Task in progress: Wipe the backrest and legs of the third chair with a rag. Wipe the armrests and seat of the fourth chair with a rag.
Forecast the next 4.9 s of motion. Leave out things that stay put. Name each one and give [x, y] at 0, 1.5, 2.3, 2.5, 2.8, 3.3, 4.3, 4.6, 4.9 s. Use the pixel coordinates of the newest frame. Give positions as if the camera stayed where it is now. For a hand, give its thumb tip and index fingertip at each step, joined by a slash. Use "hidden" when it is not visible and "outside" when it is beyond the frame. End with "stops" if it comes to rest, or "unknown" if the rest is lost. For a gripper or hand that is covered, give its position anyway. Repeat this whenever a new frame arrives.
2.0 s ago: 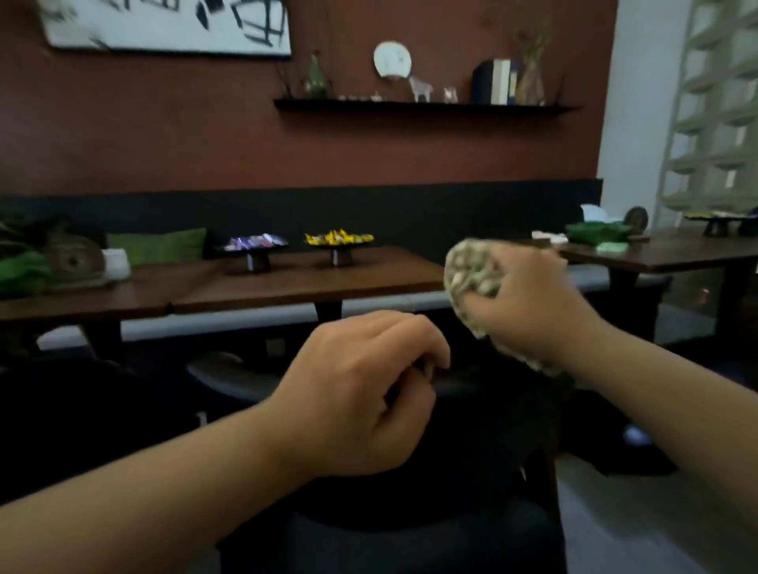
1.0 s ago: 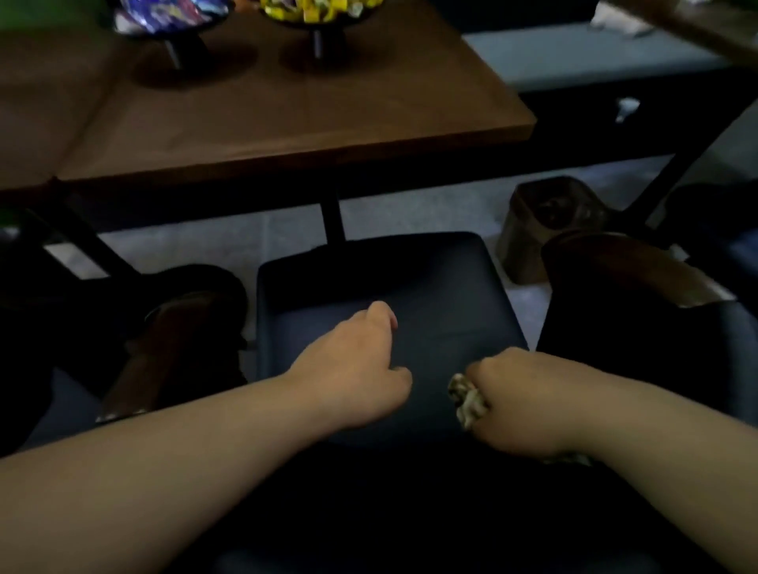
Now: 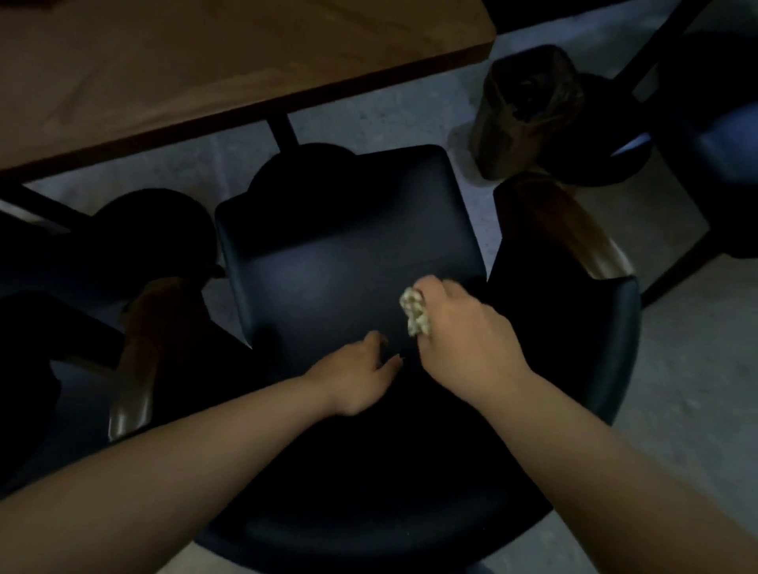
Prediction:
green and beige checkered rag: [416, 312] [652, 421] outside outside outside hidden hidden hidden hidden
left hand: [401, 354]/[385, 344] [535, 375]/[542, 398] [613, 487]/[597, 488] [593, 475]/[584, 497] [746, 533]/[742, 502] unknown
right hand: [421, 326]/[416, 288] [586, 439]/[587, 425] outside/[699, 566] [734, 564]/[735, 554] outside unknown

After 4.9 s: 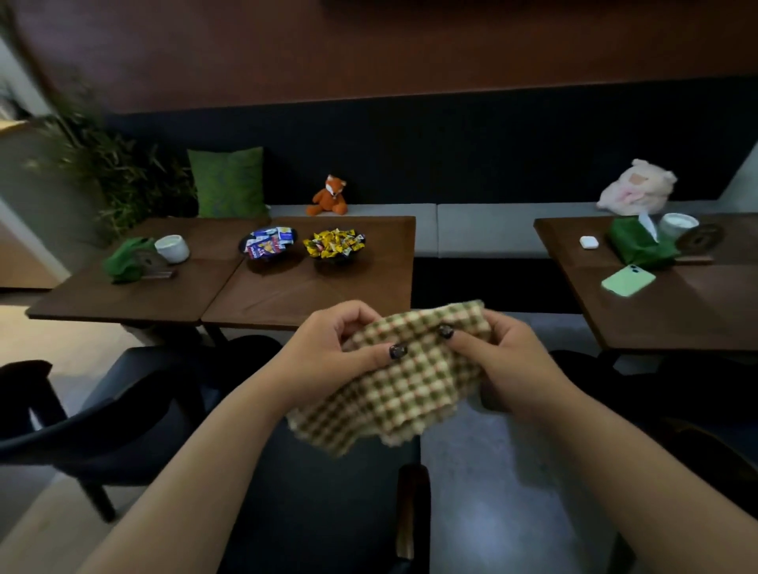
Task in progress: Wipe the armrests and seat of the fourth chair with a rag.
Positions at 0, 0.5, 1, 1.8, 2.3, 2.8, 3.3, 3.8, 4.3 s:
green and beige checkered rag: [397, 379] [355, 348] [371, 364] [443, 453] [424, 490] [425, 418] [371, 401] [305, 400] [254, 419]
left hand: [402, 350]/[387, 342] [359, 309]/[359, 305] [356, 341]/[360, 307] [389, 425]/[390, 410] [377, 472]/[373, 433] [374, 475]/[372, 433] [313, 483]/[306, 435] [282, 499]/[287, 443] [280, 500]/[269, 457]
right hand: [442, 337]/[437, 321] [372, 340]/[368, 308] [376, 357]/[378, 353] [450, 452]/[446, 451] [419, 480]/[416, 490] [420, 418]/[416, 425] [369, 402]/[375, 410] [303, 403]/[313, 407] [254, 420]/[262, 419]

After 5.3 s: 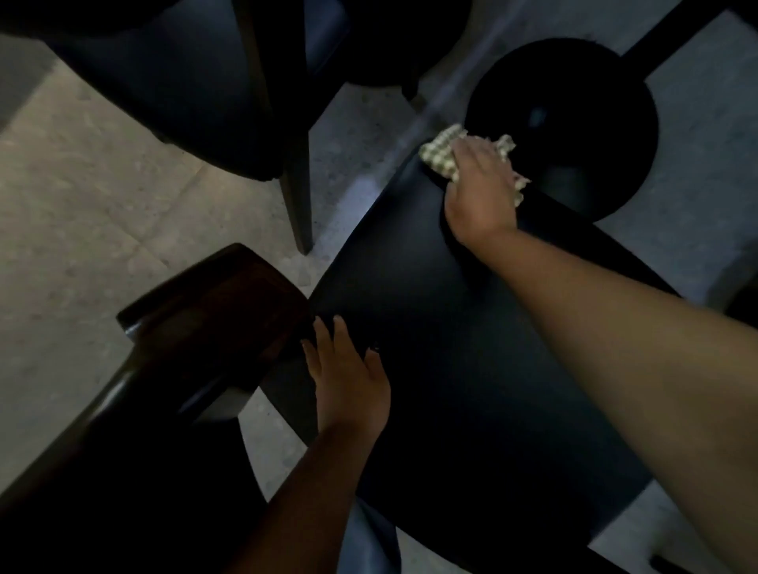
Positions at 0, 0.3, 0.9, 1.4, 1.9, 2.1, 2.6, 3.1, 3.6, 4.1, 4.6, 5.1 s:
green and beige checkered rag: [464, 157] [390, 242] [507, 183] [390, 366] [437, 303] [409, 349] [477, 285] [433, 189] [716, 379] [449, 269] [674, 448] [650, 399]
left hand: [368, 343]/[331, 311] [327, 380]/[297, 341] [340, 407]/[301, 339] [324, 402]/[319, 327] [311, 367]/[336, 324] [323, 360]/[369, 285] [344, 383]/[395, 295] [347, 374]/[394, 295] [351, 376]/[394, 293] [357, 352]/[395, 291] [356, 351]/[393, 292] [355, 379]/[391, 296]
right hand: [457, 180]/[459, 137] [399, 275]/[371, 239] [512, 222]/[493, 178] [391, 425]/[374, 371] [420, 332]/[426, 279] [402, 379]/[396, 337] [498, 311]/[474, 280] [444, 220]/[428, 163] [667, 395]/[727, 380] [429, 301]/[449, 246] [639, 454]/[691, 459] [605, 411]/[662, 400]

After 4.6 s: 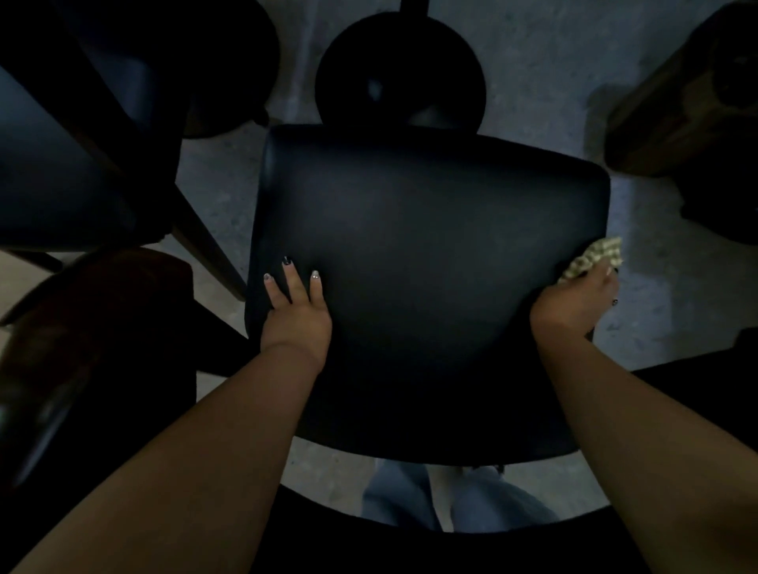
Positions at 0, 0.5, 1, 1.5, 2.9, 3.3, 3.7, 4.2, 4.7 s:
green and beige checkered rag: [593, 262] [551, 233] [454, 265] [484, 257] [565, 243] [428, 221] [498, 344] [502, 447] [534, 435]
left hand: [307, 332]/[310, 266] [321, 357]/[311, 270] [310, 366]/[314, 271] [311, 360]/[311, 268] [310, 270]/[327, 210] [290, 270]/[334, 212] [345, 273]/[406, 234] [419, 294]/[476, 278] [413, 293]/[469, 287]
right hand: [574, 282]/[611, 262] [526, 263]/[560, 229] [459, 312]/[458, 268] [460, 300]/[491, 253] [533, 274]/[568, 239] [400, 260]/[436, 210] [460, 353]/[516, 350] [498, 432]/[500, 458] [514, 411]/[546, 444]

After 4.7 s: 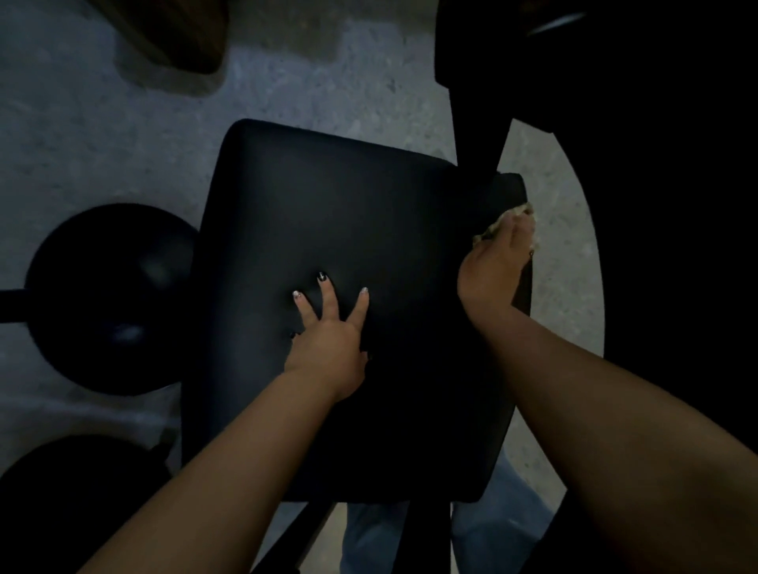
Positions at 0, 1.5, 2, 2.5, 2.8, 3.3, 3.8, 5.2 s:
green and beige checkered rag: [509, 226] [517, 316] [406, 337] [462, 446] [473, 244] [318, 328] [296, 221] [294, 340]
left hand: [371, 345]/[364, 284] [325, 379]/[341, 328] [297, 407]/[337, 326] [300, 408]/[329, 314] [307, 412]/[234, 302] [249, 425]/[219, 301] [247, 409]/[182, 308] [244, 415]/[183, 312]
right hand: [486, 243]/[517, 214] [489, 348]/[520, 312] [389, 388]/[410, 333] [428, 435]/[471, 433] [470, 291]/[491, 245] [346, 343]/[316, 328] [305, 257]/[285, 228] [314, 357]/[296, 342]

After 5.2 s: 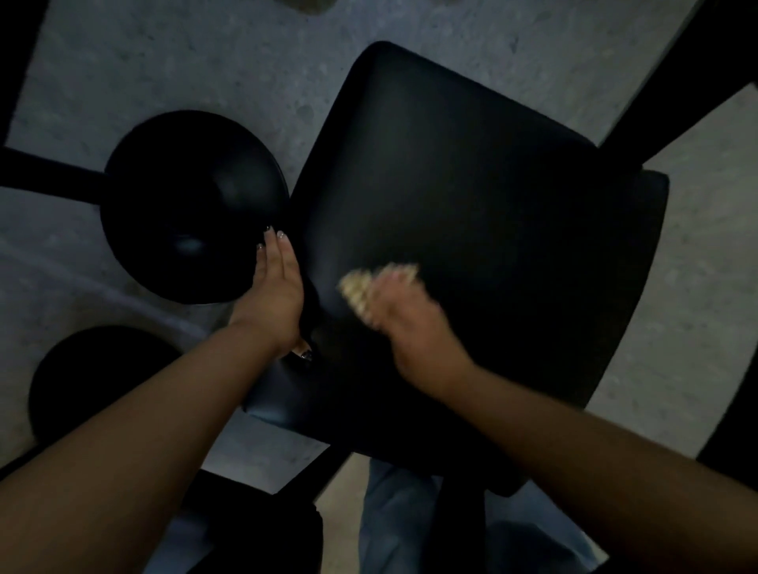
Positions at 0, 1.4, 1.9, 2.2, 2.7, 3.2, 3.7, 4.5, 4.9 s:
green and beige checkered rag: [377, 292] [371, 380] hidden hidden hidden hidden hidden hidden hidden
left hand: [310, 353]/[276, 235] [294, 329]/[282, 278] unknown
right hand: [394, 315]/[377, 295] [394, 391]/[367, 349] unknown

